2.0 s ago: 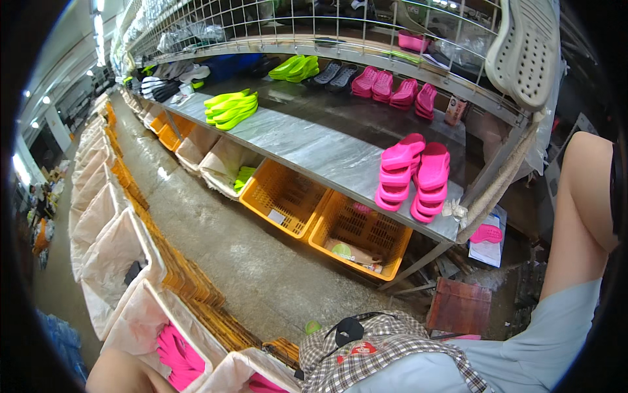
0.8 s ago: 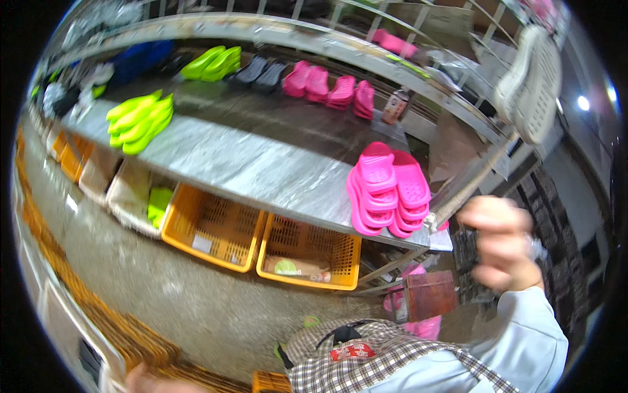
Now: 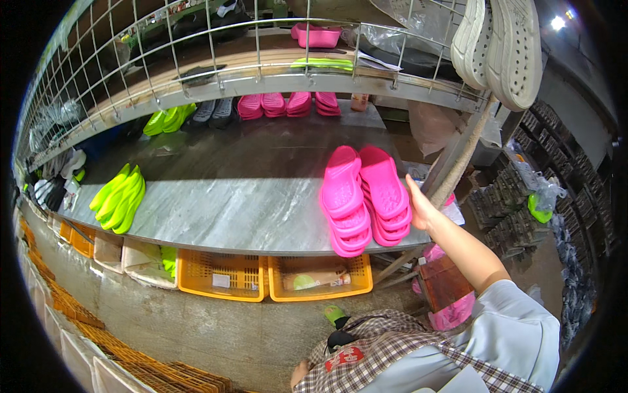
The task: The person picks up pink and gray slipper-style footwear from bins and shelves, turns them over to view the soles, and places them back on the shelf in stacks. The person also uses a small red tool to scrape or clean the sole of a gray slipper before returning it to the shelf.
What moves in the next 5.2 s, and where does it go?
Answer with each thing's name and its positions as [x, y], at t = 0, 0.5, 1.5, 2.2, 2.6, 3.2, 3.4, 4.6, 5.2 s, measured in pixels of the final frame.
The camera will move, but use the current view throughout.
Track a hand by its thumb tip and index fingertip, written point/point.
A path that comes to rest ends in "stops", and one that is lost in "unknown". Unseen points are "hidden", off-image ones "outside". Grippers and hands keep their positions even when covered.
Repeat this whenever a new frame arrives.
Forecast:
stack of three pink soles: [327, 103] [326, 106] [324, 112] [278, 133] [205, 335] outside outside outside outside
left hand: [314, 365]/[306, 361] [324, 342]/[317, 342] [334, 350]/[334, 355] [317, 376]/[303, 375] outside outside outside outside outside
right hand: [407, 175]/[387, 184] [368, 108]/[368, 105] [327, 100]/[328, 102] [302, 125]/[294, 127] [277, 332]/[245, 322] outside outside outside outside

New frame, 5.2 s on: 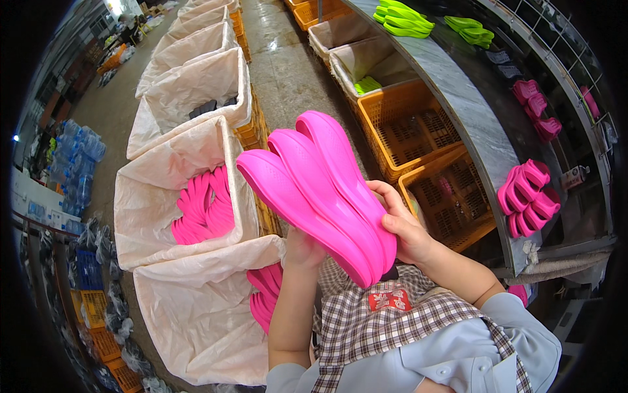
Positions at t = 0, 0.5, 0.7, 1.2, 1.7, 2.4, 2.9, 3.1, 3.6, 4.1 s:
stack of three pink soles: [322, 196] [326, 193] [333, 193] [348, 197] [341, 197] [343, 199] [338, 206] [320, 208] [316, 214] [316, 208]
left hand: [295, 220]/[318, 193] [315, 223]/[318, 193] [334, 226]/[322, 198] [336, 218]/[333, 195] unknown
right hand: [384, 215]/[361, 182] [375, 219]/[365, 181] [372, 239]/[362, 182] [376, 241]/[365, 180] [395, 188]/[375, 174] [391, 216]/[373, 177] [388, 237]/[376, 189] [392, 220]/[361, 186] [373, 203]/[340, 178] [343, 225]/[337, 181]

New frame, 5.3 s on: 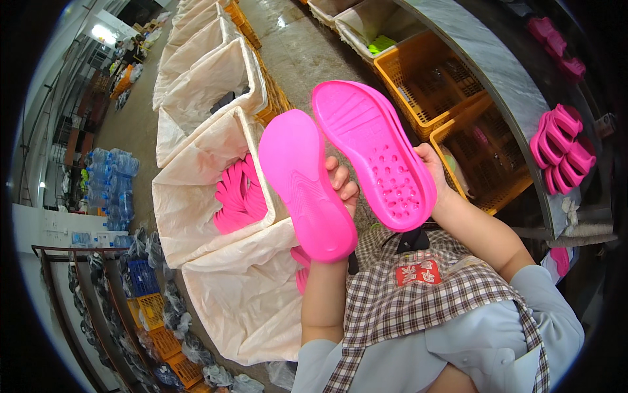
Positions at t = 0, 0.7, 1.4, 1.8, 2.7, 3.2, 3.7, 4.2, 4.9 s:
stack of three pink soles: [309, 187] [361, 170] [380, 147] [388, 136] [387, 147] [361, 189] [398, 196] [397, 243] [339, 268]
stack of pink soles: [572, 164] [572, 164] [584, 158] [575, 161] [567, 172] [397, 160] [415, 172] [381, 227] [323, 254]
left hand: [304, 176]/[322, 164] [336, 165]/[354, 149] [384, 153]/[396, 148] [395, 140]/[407, 136] [384, 143]/[401, 135] [348, 188]/[363, 171] [372, 193]/[310, 188] [378, 294]/[356, 271] [334, 314]/[318, 293]
right hand: [413, 148]/[383, 149] [400, 161]/[376, 135] [598, 155]/[600, 162] [586, 146]/[579, 146] [583, 188]/[576, 155] [408, 155]/[406, 126] [377, 169]/[361, 177] [351, 263]/[360, 265] [316, 275]/[336, 268]

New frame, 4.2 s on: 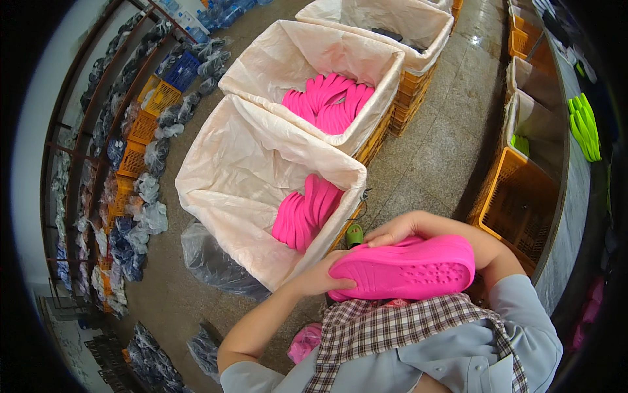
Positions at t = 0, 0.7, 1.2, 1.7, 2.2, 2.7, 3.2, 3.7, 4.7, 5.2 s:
stack of three pink soles: [402, 272] [371, 245] [283, 208] [283, 183] [290, 178] hidden hidden hidden hidden hidden
stack of pink soles: [404, 250] [354, 218] [281, 186] [289, 174] [298, 172] hidden hidden hidden hidden hidden
stack of three pink soles: [576, 337] [576, 337] [576, 337] [576, 337] [576, 337] [576, 337] [576, 337] [576, 335] [573, 323] [552, 180]
left hand: [354, 286]/[357, 253] [311, 261]/[317, 234] [257, 232]/[258, 229] [276, 203]/[269, 201] [295, 194]/[280, 180] [291, 170]/[277, 156] [319, 109]/[310, 98] [455, 208]/[455, 188] [422, 222]/[429, 201] [425, 191]/[430, 166]
right hand: [366, 246]/[361, 252] [347, 229]/[354, 237] [338, 181]/[339, 179] [347, 205]/[343, 200] [347, 207]/[344, 202] [331, 212]/[333, 202] [581, 222]/[580, 223] [576, 332]/[565, 345] [574, 314]/[573, 317] [537, 216]/[538, 205]

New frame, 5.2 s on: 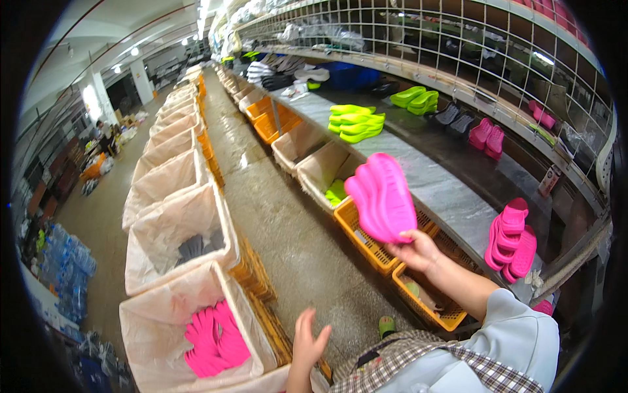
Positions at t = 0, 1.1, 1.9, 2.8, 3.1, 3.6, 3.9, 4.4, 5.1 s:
stack of three pink soles: [382, 199] [299, 363] [290, 360] [300, 352] [302, 353] [313, 365] [310, 357] [307, 352] [310, 335]
left hand: [330, 329]/[313, 313] [278, 354]/[292, 330] [273, 355]/[284, 333] [308, 359]/[285, 340] [315, 360]/[290, 341] [306, 363]/[298, 341] [289, 361]/[274, 338] [297, 359]/[267, 338] [301, 343]/[272, 325]
right hand: [402, 233]/[394, 225] [317, 335]/[307, 319] [321, 325]/[306, 323] [339, 365]/[314, 316] [341, 364]/[313, 316] [339, 328]/[316, 323] [346, 329]/[323, 323] [349, 333]/[328, 323] [350, 340]/[336, 315]

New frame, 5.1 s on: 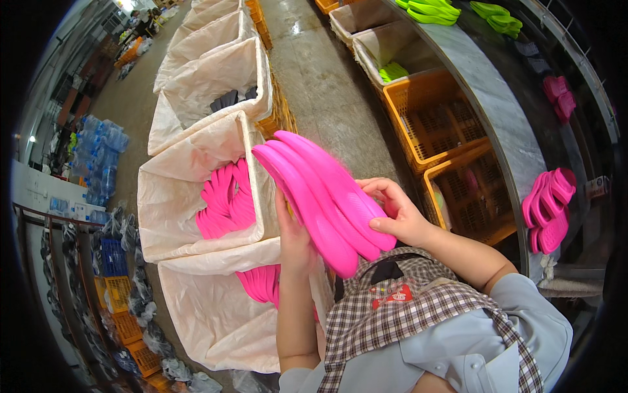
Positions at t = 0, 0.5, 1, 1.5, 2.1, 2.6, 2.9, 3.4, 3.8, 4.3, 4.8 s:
stack of three pink soles: [324, 199] [299, 215] [339, 185] [300, 194] [357, 176] [328, 169] [307, 183] [314, 179] [319, 181] [338, 186] [244, 287]
stack of pink soles: [549, 196] [549, 196] [549, 196] [549, 196] [549, 196] [549, 196] [549, 196] [552, 195] [572, 186] [372, 164] [289, 264]
left hand: [312, 212]/[286, 184] [285, 213]/[312, 186] [316, 188]/[321, 179] [296, 186]/[312, 168] [334, 170]/[358, 158] [313, 163]/[330, 154] [291, 179]/[309, 171] [295, 176]/[314, 171] [303, 176]/[322, 170] [351, 193]/[341, 179] [253, 292]/[253, 273]
right hand: [369, 224]/[362, 187] [418, 157]/[381, 141] [384, 186]/[359, 165] [408, 175]/[382, 164] [397, 170]/[374, 154] [586, 175]/[590, 181] [568, 176]/[563, 177] [568, 184]/[566, 185] [587, 176]/[585, 174] [372, 106]/[360, 74] [239, 243]/[230, 238]

